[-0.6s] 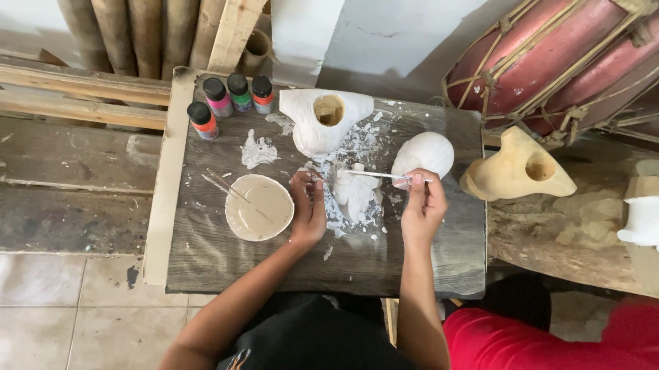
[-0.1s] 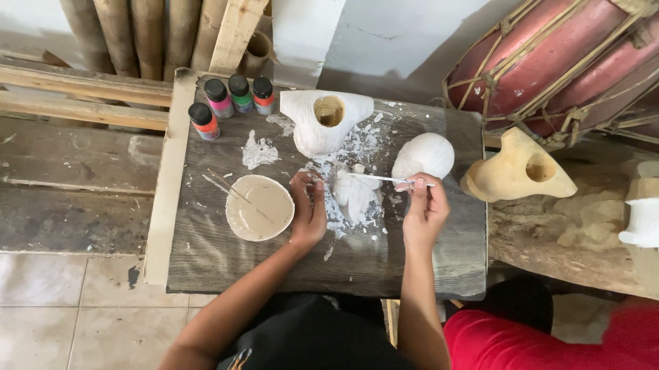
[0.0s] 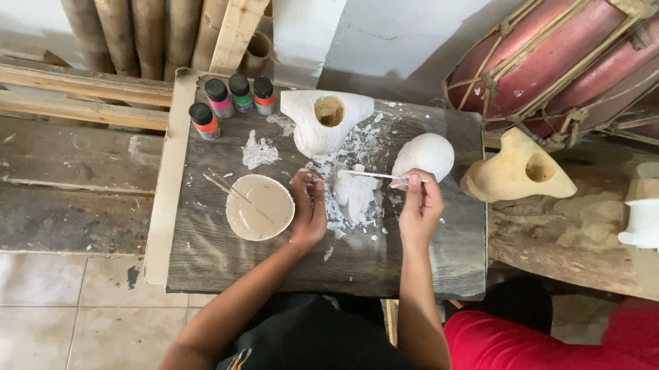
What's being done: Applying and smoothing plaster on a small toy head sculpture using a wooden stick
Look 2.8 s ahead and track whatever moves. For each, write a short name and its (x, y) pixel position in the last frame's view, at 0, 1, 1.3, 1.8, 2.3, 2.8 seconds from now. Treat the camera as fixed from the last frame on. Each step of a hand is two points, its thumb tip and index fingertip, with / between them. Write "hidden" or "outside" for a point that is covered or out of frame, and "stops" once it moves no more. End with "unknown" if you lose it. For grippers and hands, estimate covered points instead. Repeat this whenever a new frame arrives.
thin white stick: (385, 176) (394, 194) (395, 190) (402, 194) (402, 199) (398, 199)
right hand: (419, 175)/(405, 177) (428, 194)/(416, 192) (428, 190)/(415, 189) (435, 193)/(422, 195) (435, 198)/(424, 200) (431, 202)/(419, 202)

